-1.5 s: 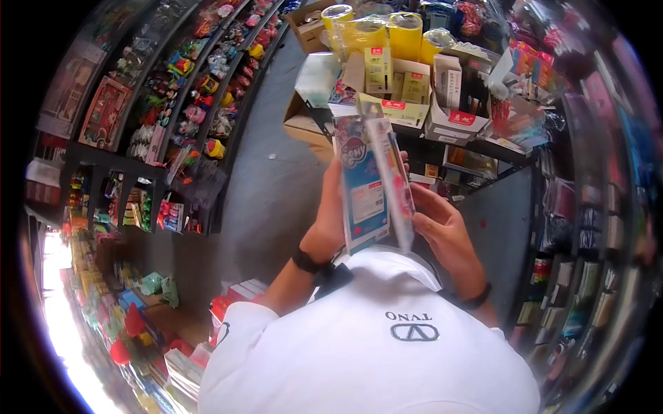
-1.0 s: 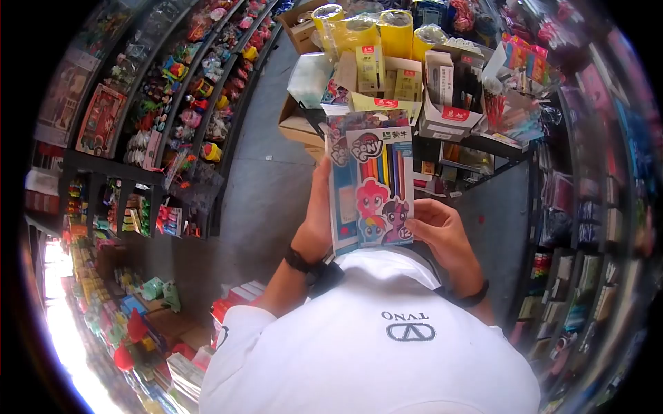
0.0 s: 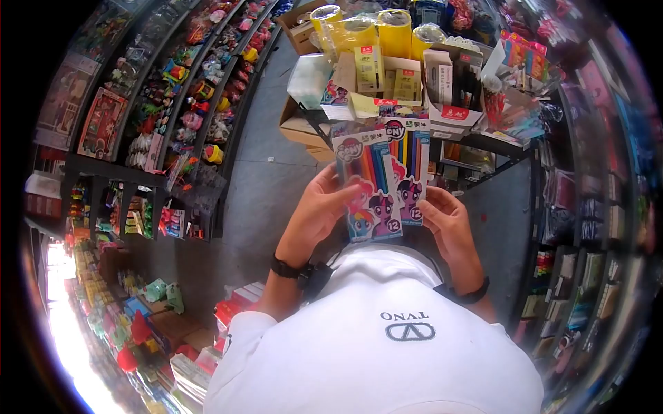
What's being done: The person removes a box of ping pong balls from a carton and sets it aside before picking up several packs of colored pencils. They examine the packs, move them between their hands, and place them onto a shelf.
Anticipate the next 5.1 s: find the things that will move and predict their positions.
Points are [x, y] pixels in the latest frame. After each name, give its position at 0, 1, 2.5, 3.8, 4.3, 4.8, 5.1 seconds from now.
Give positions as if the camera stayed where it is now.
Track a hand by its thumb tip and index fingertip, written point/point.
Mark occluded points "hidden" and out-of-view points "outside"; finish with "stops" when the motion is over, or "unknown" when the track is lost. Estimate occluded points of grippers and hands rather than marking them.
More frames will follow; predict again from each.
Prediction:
My Little Pony colored pencil pack: [368, 184] [353, 189] hidden hidden hidden [385, 176] [395, 165]
My Little Pony colored pencil pack: [409, 171] [413, 164] [407, 203] [371, 183] [360, 183] [395, 169] [408, 162]
left hand: [358, 186]/[358, 162] [349, 174]/[355, 167] [401, 188]/[403, 183] [360, 165]/[364, 164] [337, 168]/[350, 171] [378, 186]/[381, 186] [390, 180]/[393, 180]
right hand: [423, 202]/[418, 189] [430, 202]/[426, 185] [422, 206]/[419, 209] [395, 214]/[395, 208] [376, 201]/[376, 199] [398, 182]/[400, 182] [410, 176]/[413, 175]

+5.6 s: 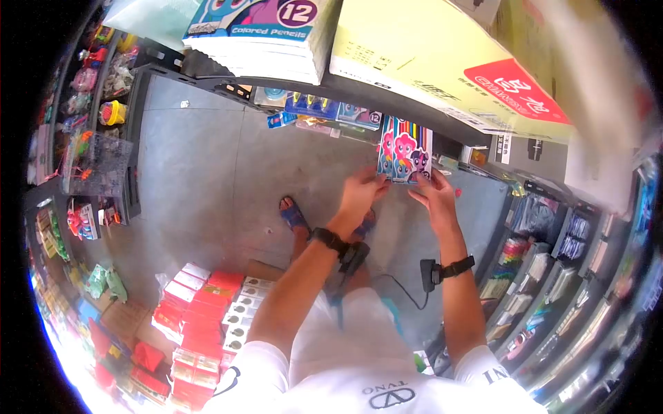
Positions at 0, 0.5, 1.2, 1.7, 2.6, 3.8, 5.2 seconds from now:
My Little Pony colored pencil pack: [387, 148] [387, 132] hidden hidden hidden hidden hidden
My Little Pony colored pencil pack: [411, 148] [417, 151] [407, 135] [401, 130] [398, 126] [395, 124] [324, 150]
left hand: [385, 186]/[380, 165] [376, 149]/[377, 147] [370, 151]/[352, 136] [363, 135]/[381, 108] [365, 129]/[387, 118] [371, 130]/[377, 108] [180, 296]/[173, 259]
right hand: [421, 175]/[420, 166] [431, 178]/[427, 171] [416, 158]/[426, 145] [410, 151]/[422, 134] [400, 142]/[408, 124] [409, 146]/[409, 123] [193, 134]/[161, 31]

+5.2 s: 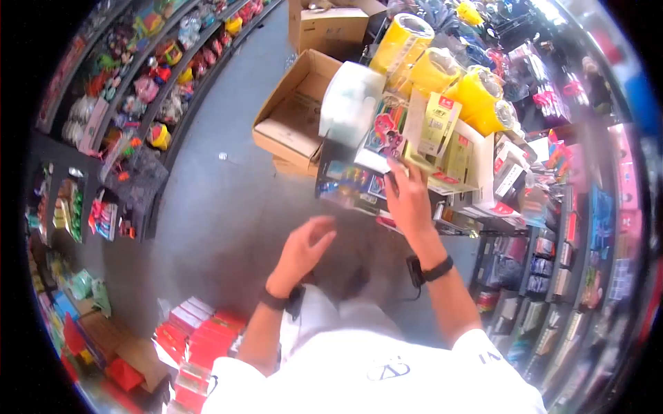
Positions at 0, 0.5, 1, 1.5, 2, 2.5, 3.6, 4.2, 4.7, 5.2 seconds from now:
My Little Pony colored pencil pack: [386, 126] [386, 126] [386, 126] [386, 126] [387, 126] [376, 176] [238, 229] [310, 219] [415, 238] [522, 272]
My Little Pony colored pencil pack: hidden hidden hidden hidden hidden [388, 121] [380, 138] [426, 228] [520, 266] [571, 302]
right hand: [390, 178]/[393, 159] [390, 220]/[392, 203] [391, 207]/[394, 189] [386, 188]/[388, 168] [387, 168]/[391, 143] [386, 219]/[382, 206] [379, 169]/[377, 145] [447, 247]/[454, 236] [497, 301]/[493, 268] [528, 331]/[541, 300]

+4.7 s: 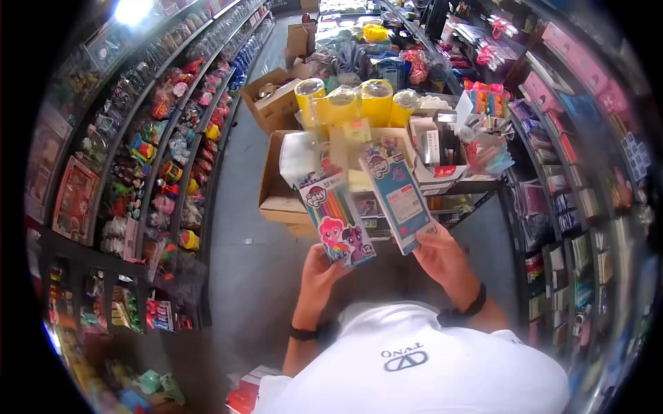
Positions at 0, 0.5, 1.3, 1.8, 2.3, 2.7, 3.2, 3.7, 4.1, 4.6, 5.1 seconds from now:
My Little Pony colored pencil pack: [336, 217] [405, 198] [395, 189] [394, 205] [411, 206] [403, 209] [363, 211] [380, 217] [389, 215] stops
My Little Pony colored pencil pack: [397, 195] [470, 193] [470, 194] [471, 192] [466, 202] [460, 198] [471, 194] [468, 198] [468, 200] stops
left hand: [342, 259]/[335, 246] [411, 254]/[402, 237] [402, 245]/[392, 221] [383, 246]/[381, 214] [407, 251]/[409, 212] [402, 262]/[414, 218] [331, 255]/[377, 215] [352, 278]/[388, 220] [358, 279]/[400, 222] unknown
right hand: [421, 233]/[410, 212] [467, 245]/[471, 214] [477, 248]/[477, 206] [479, 249]/[480, 207] [467, 262]/[471, 219] [471, 248]/[472, 215] [477, 245]/[479, 212] [475, 246]/[477, 213] [478, 249]/[478, 215] [479, 250]/[478, 215] [482, 254]/[480, 216]

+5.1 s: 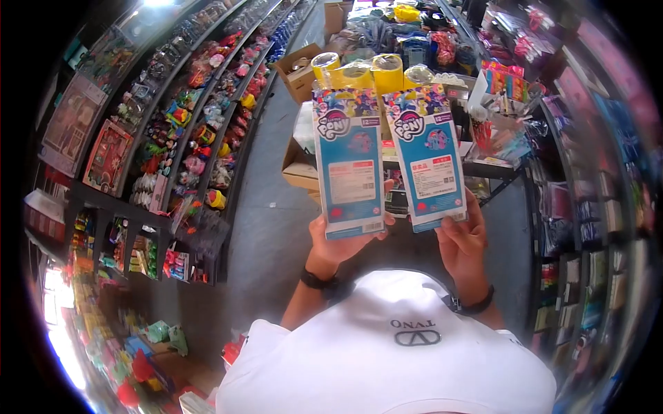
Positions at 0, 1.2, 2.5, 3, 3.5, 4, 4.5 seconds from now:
My Little Pony colored pencil pack: [349, 164] [367, 178] [363, 161] [309, 188] [314, 188] [333, 189] [381, 213]
My Little Pony colored pencil pack: [428, 159] [385, 178] [444, 153] [489, 169] [543, 191] [530, 204] [457, 229]
left hand: [314, 217]/[368, 173] [387, 225]/[393, 175] [359, 194]/[356, 172] [318, 204]/[347, 181] [322, 209]/[341, 186] [326, 212]/[346, 191] [374, 229]/[376, 226]
right hand: [447, 221]/[454, 182] [419, 227]/[410, 221] [463, 201]/[461, 191] [488, 206]/[485, 189] [523, 211]/[509, 202] [515, 215]/[499, 215] [458, 238]/[452, 235]

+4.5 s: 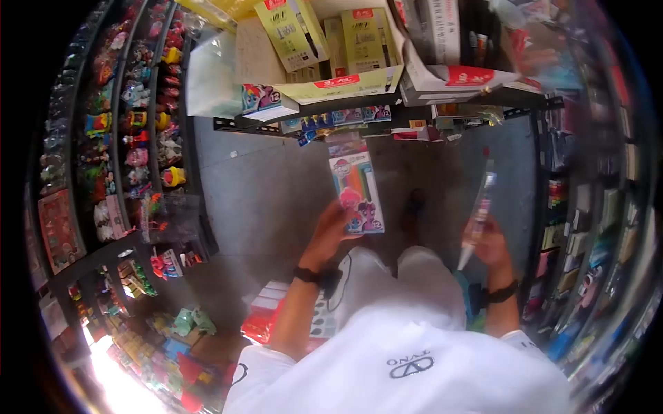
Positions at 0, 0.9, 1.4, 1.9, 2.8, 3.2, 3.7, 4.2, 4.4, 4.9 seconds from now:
My Little Pony colored pencil pack: [356, 188] [374, 119] [368, 117] [369, 114] [377, 111] [377, 111] [377, 111] [377, 111] [377, 111] hidden
My Little Pony colored pencil pack: [479, 212] [409, 133] [391, 114] [390, 112] [403, 114] stops
left hand: [351, 210]/[353, 198] [373, 132]/[371, 129] [366, 133]/[371, 132] [373, 127]/[357, 105] [365, 122]/[355, 102] [380, 121]/[372, 103] [382, 120]/[371, 105] [382, 121]/[370, 104] [383, 124]/[370, 105] [332, 204]/[330, 194]
right hand: [480, 230]/[471, 219] [421, 156]/[420, 153] [401, 123]/[401, 121] [397, 115]/[399, 114] [412, 123]/[413, 120] [414, 119]/[416, 115] [408, 124]/[419, 114] [402, 131]/[412, 115] [400, 146]/[411, 128] [367, 198]/[371, 179]

